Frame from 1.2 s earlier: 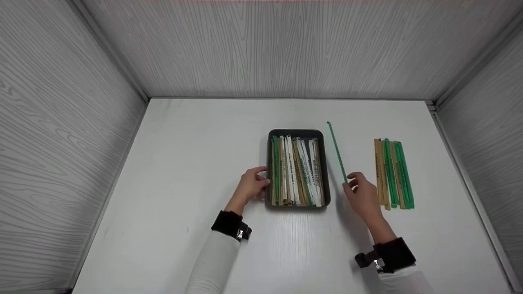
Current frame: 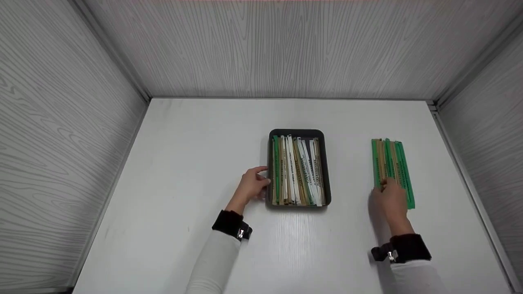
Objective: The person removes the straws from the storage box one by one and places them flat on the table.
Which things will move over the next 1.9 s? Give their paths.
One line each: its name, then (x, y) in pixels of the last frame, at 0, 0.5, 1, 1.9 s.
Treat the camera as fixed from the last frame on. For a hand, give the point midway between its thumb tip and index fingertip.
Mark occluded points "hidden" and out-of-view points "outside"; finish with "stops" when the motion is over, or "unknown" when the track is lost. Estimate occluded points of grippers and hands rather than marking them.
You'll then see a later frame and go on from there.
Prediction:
right hand: (375, 182) (372, 179) (338, 168) (324, 165)

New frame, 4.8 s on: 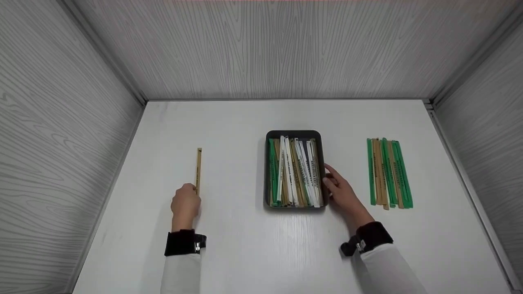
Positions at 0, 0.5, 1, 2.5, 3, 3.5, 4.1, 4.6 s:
white paper-wrapped straw: (281, 170) (281, 170) (281, 170) (282, 169) (281, 165) (230, 162) (186, 176) (190, 179)
left hand: (192, 189) (189, 191) (188, 183) (280, 179) (276, 176) (224, 171) (181, 183) (183, 185)

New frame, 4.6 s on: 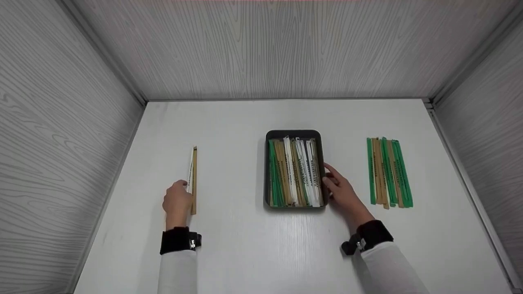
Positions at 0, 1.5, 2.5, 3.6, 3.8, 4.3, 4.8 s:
brown paper-wrapped straw: (282, 172) (282, 172) (282, 170) (263, 158) (246, 157) (205, 168) (184, 177)
left hand: (183, 185) (253, 163) (283, 181) (256, 169) (240, 168) (200, 177) (177, 185)

